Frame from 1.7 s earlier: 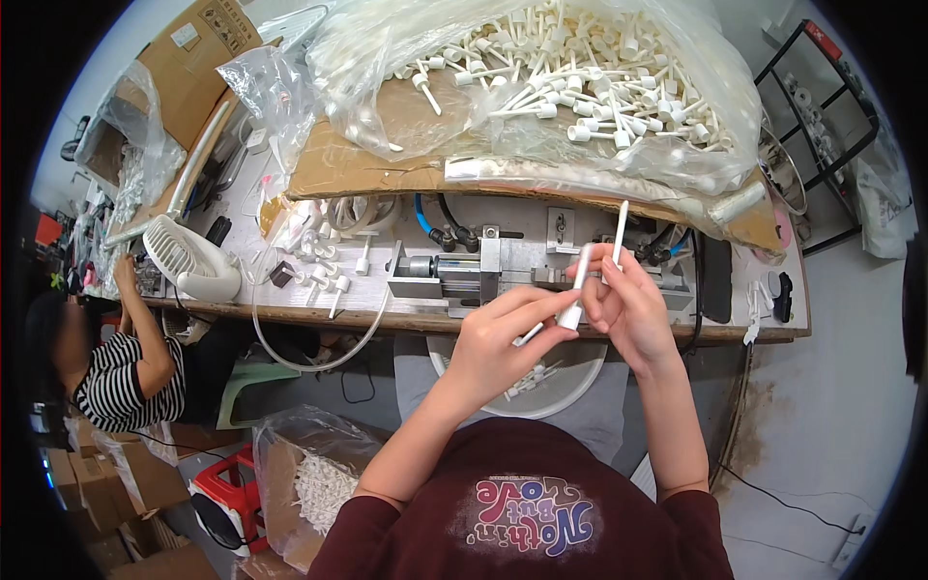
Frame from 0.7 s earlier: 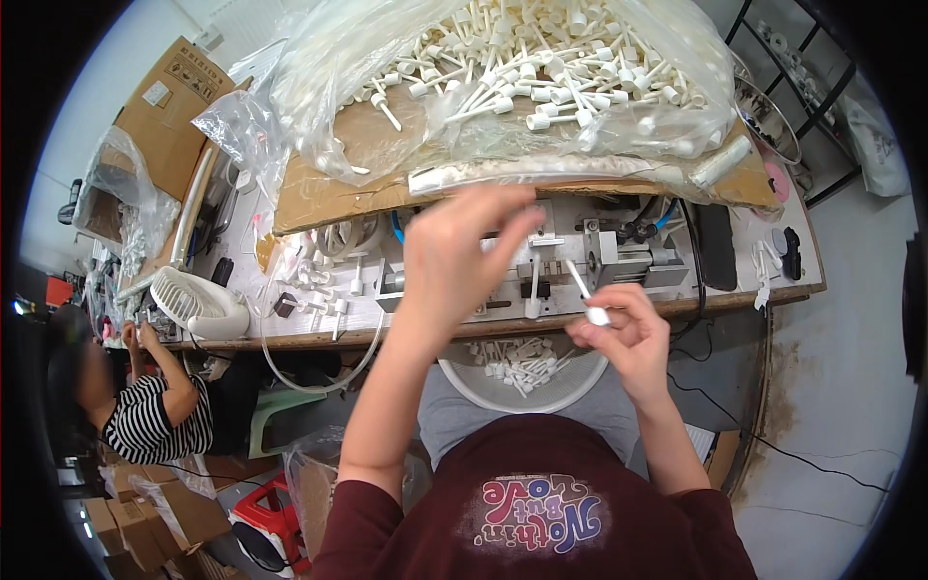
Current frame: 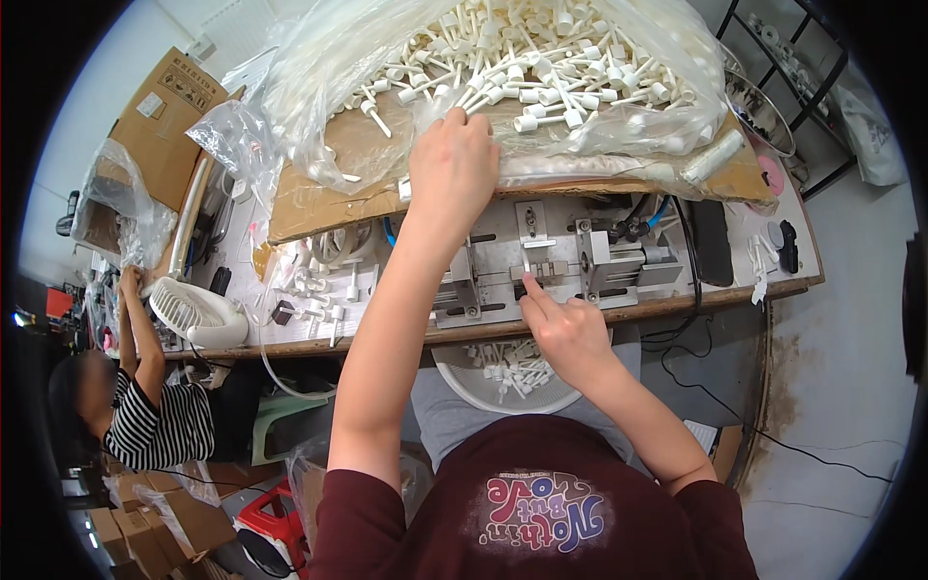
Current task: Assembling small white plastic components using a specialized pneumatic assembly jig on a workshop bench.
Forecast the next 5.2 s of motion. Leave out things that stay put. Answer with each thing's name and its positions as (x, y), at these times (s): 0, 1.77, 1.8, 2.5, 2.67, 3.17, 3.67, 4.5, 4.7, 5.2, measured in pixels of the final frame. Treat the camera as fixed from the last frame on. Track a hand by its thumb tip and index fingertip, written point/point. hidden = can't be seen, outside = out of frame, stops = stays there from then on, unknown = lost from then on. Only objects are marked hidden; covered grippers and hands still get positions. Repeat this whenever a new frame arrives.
white plastic stem with cap: (473, 103) (530, 261) (530, 263) hidden hidden hidden hidden hidden hidden hidden
white plastic stem with cap: hidden (579, 173) (573, 201) (532, 277) (532, 270) (529, 278) hidden hidden hidden hidden
white plastic stem with cap: hidden (619, 187) (621, 204) (612, 268) (616, 283) (566, 312) (531, 275) (519, 340) hidden hidden
white plastic stem with cap: hidden (663, 185) (660, 205) (639, 275) (640, 295) (578, 338) (618, 315) (583, 292) (534, 297) (530, 268)
white plastic stem with cap: hidden hidden hidden hidden hidden hidden hidden hidden (514, 125) (495, 164)
left hand: (499, 148)/(482, 135) (538, 319)/(539, 293) (543, 321)/(543, 291) (532, 330)/(536, 307) (533, 324)/(537, 299) (563, 343)/(558, 307) (538, 327)/(541, 306) (500, 157)/(497, 138) (506, 144)/(506, 130) (511, 201)/(500, 167)
right hand: (540, 323)/(539, 311) (617, 198)/(601, 179) (614, 222)/(599, 204) (602, 278)/(602, 246) (602, 295)/(610, 258) (574, 332)/(562, 295) (590, 309)/(603, 277) (575, 330)/(576, 301) (547, 331)/(539, 310) (544, 328)/(541, 310)

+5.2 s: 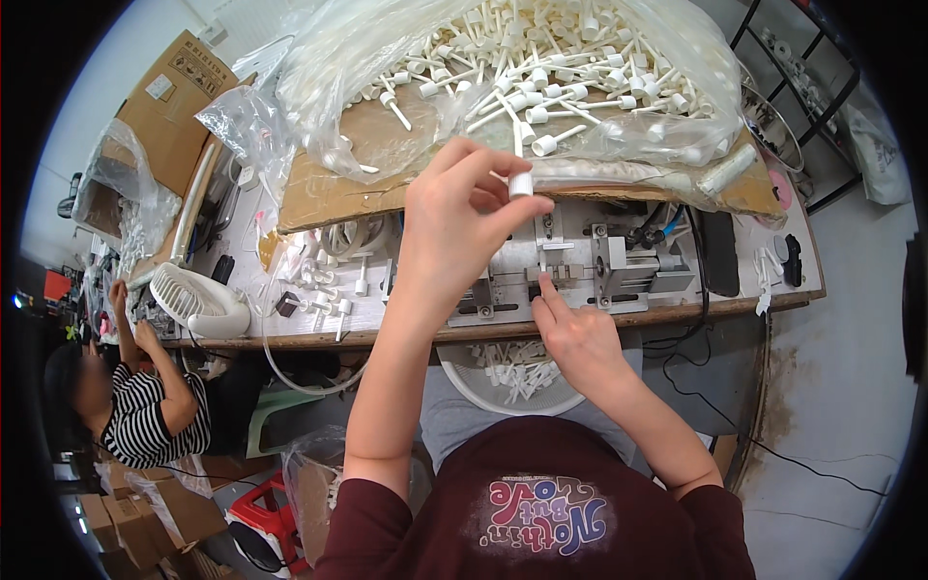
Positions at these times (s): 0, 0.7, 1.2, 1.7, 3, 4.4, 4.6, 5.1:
white plastic stem with cap: (519, 164) (544, 288) (544, 268) hidden hidden hidden hidden hidden
white plastic stem with cap: hidden hidden (564, 118) (543, 269) (540, 305) hidden hidden hidden
white plastic stem with cap: hidden hidden hidden (577, 242) (575, 346) hidden hidden hidden
white plastic stem with cap: hidden hidden hidden (604, 276) (606, 285) (544, 280) (543, 272) (546, 296)
white plastic stem with cap: hidden hidden hidden (583, 195) (630, 276) (629, 295) (619, 306) (580, 332)
white plastic stem with cap: hidden hidden hidden (617, 186) (651, 299) (665, 318) (664, 310) (632, 308)
left hand: (534, 202)/(524, 167) (546, 331)/(546, 309) (544, 323)/(548, 301) (539, 313)/(533, 247) (563, 378)/(570, 340) (545, 331)/(550, 307) (542, 325)/(548, 301) (566, 364)/(572, 327)
right hand: (554, 330)/(552, 312) (574, 114)/(547, 96) (591, 121)/(573, 109) (600, 237)/(587, 208) (606, 289)/(607, 280) (640, 298)/(632, 286) (653, 290)/(638, 295) (629, 287)/(603, 280)

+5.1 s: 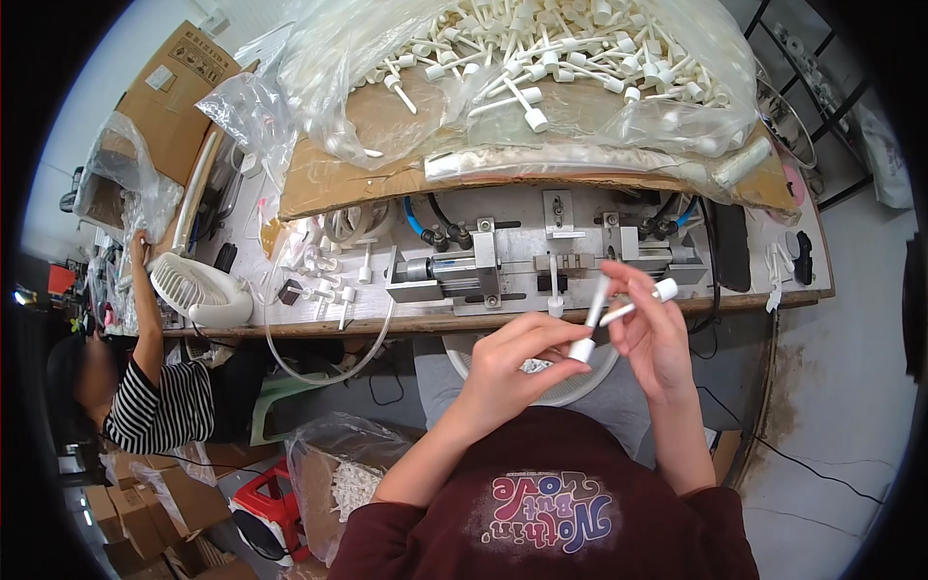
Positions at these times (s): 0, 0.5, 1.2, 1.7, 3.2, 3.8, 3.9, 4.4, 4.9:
white plastic stem with cap: (590, 325) (553, 263) hidden hidden hidden hidden hidden hidden hidden
white plastic stem with cap: (644, 302) (660, 295) (552, 261) (554, 281) hidden hidden hidden hidden hidden
white plastic stem with cap: (528, 107) (528, 107) (523, 98) (511, 140) (552, 276) (548, 256) (552, 260) hidden hidden
white plastic stem with cap: hidden hidden hidden hidden hidden (573, 126) (584, 203) (550, 281) (551, 264)
white plastic stem with cap: hidden hidden hidden hidden hidden (601, 119) (602, 190) (636, 249) (629, 266)
left hand: (575, 358)/(582, 319) (555, 316)/(559, 293) (552, 128)/(539, 99) (527, 184)/(521, 146) (553, 322)/(555, 299) (552, 315)/(555, 290) (563, 315)/(560, 278) (552, 325)/(554, 298) (555, 316)/(559, 292)
right hand: (641, 279)/(614, 271) (680, 294)/(641, 257) (562, 316)/(560, 303) (563, 228)/(570, 209) (561, 120)/(546, 106) (617, 139)/(607, 119) (623, 197)/(608, 170) (626, 267)/(643, 264) (632, 302)/(635, 270)

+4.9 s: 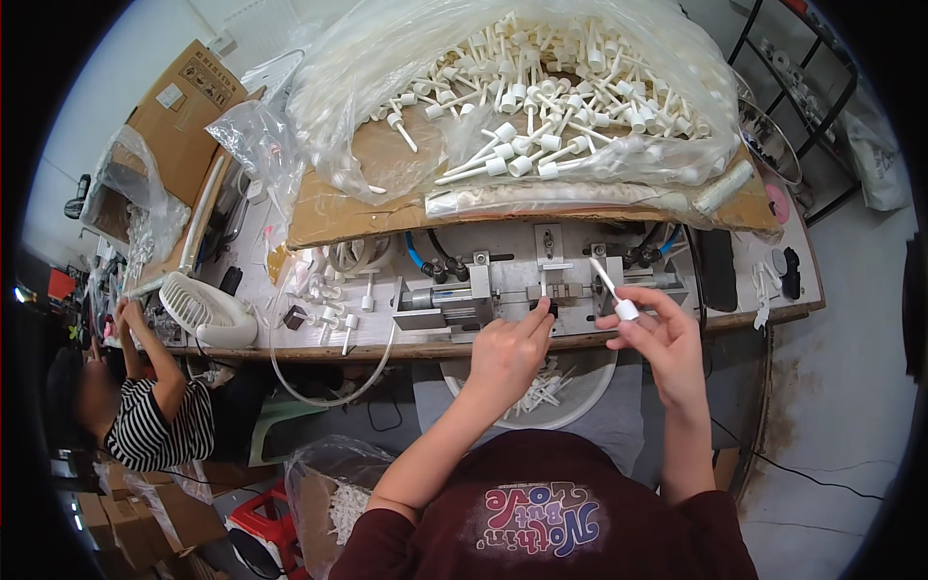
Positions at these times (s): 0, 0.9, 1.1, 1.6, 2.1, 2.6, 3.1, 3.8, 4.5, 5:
white plastic stem with cap: (615, 293) (545, 287) (546, 311) hidden hidden hidden hidden hidden hidden hidden
white plastic stem with cap: hidden (490, 146) (530, 189) (564, 329) (546, 298) (544, 290) hidden hidden hidden hidden
white plastic stem with cap: hidden hidden (496, 202) (501, 327) (493, 334) (493, 333) (554, 321) (543, 309) hidden hidden
white plastic stem with cap: hidden hidden (518, 207) (520, 327) (514, 343) (513, 343) (500, 333) (511, 317) (544, 281) (544, 279)
left hand: (547, 342)/(551, 319) (471, 162)/(481, 141) (477, 203)/(497, 186) (498, 331)/(516, 306) (480, 333)/(509, 317) (477, 337)/(506, 318) (495, 346)/(514, 323) (516, 358)/(524, 323) (546, 340)/(549, 320) (555, 339)/(553, 303)
right hand: (617, 326)/(620, 297) (555, 341)/(554, 329) (547, 338)/(551, 316) (566, 369)/(569, 338) (555, 349)/(555, 332) (546, 347)/(548, 330) (558, 356)/(561, 335) (557, 274)/(558, 259) (569, 156)/(547, 141) (606, 98)/(600, 94)

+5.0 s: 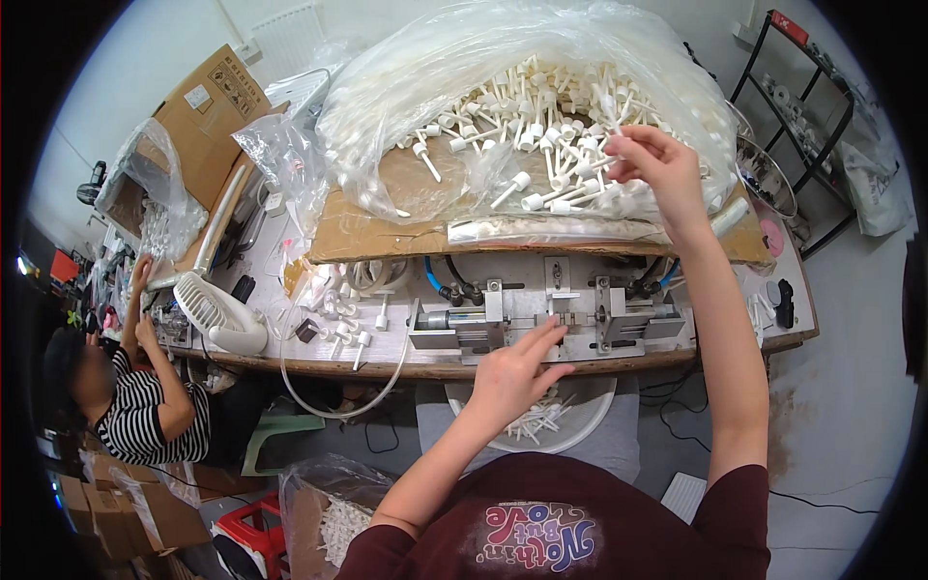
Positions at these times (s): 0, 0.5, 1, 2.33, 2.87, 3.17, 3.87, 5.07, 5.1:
white plastic stem with cap: (594, 165) (570, 345) (551, 318) hidden hidden hidden hidden hidden hidden
white plastic stem with cap: (619, 130) (609, 269) (630, 308) (551, 319) hidden hidden hidden hidden hidden
white plastic stem with cap: hidden hidden hidden (540, 214) (547, 325) (551, 319) (553, 315) hidden hidden
white plastic stem with cap: hidden hidden hidden hidden hidden (572, 205) (608, 194) (551, 317) (550, 318)
white plastic stem with cap: hidden hidden hidden hidden hidden hidden (645, 168) (621, 357) (617, 361)
white plastic stem with cap: hidden hidden hidden hidden hidden hidden (642, 181) (608, 380) (604, 385)
left hand: (559, 364)/(559, 330) (558, 378)/(567, 351) (548, 366)/(554, 347) (551, 239)/(542, 217) (538, 363)/(546, 337) (547, 372)/(553, 349) (561, 367)/(559, 335) (549, 367)/(554, 345) (549, 368)/(554, 345)
right hand: (617, 143)/(610, 138) (616, 283)/(604, 270) (609, 337)/(616, 310) (557, 365)/(553, 347) (598, 191)/(589, 176) (603, 205)/(586, 191) (632, 171)/(615, 182) (621, 350)/(618, 328) (620, 353)/(615, 330)

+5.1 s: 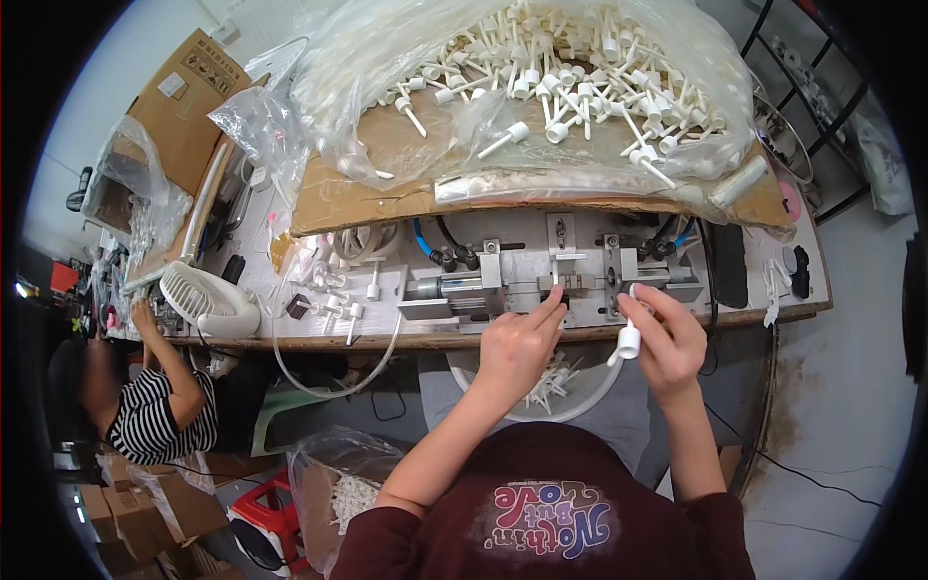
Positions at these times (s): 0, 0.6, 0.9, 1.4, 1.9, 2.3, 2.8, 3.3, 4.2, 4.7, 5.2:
white plastic stem with cap: (629, 331) (559, 309) (558, 282) (556, 304) hidden hidden hidden hidden hidden hidden hidden
white plastic stem with cap: (615, 357) (640, 313) (645, 310) (617, 307) (557, 287) (555, 277) hidden hidden hidden hidden hidden
white plastic stem with cap: hidden (555, 122) (555, 122) (555, 122) (558, 111) (563, 137) (545, 256) (557, 286) hidden hidden hidden
white plastic stem with cap: hidden hidden hidden hidden hidden hidden (642, 133) (617, 140) (568, 305) (558, 281) (558, 298)
white plastic stem with cap: hidden hidden hidden hidden hidden hidden hidden hidden (616, 332) (628, 318) (604, 358)
left hand: (555, 335)/(559, 310) (558, 346)/(563, 322) (556, 333)/(561, 312) (566, 258)/(558, 235) (568, 154)/(569, 134) (573, 155)/(557, 138) (545, 297)/(545, 265) (553, 340)/(559, 316) (566, 342)/(571, 319) (556, 332)/(561, 312) (581, 361)/(589, 330)
right hand: (632, 321)/(628, 296) (627, 306)/(623, 285) (634, 309)/(625, 295) (615, 339)/(621, 316) (566, 337)/(564, 323) (561, 333)/(562, 318) (640, 154)/(657, 141) (623, 152)/(622, 131) (588, 331)/(584, 325) (623, 330)/(619, 320) (593, 367)/(601, 343)

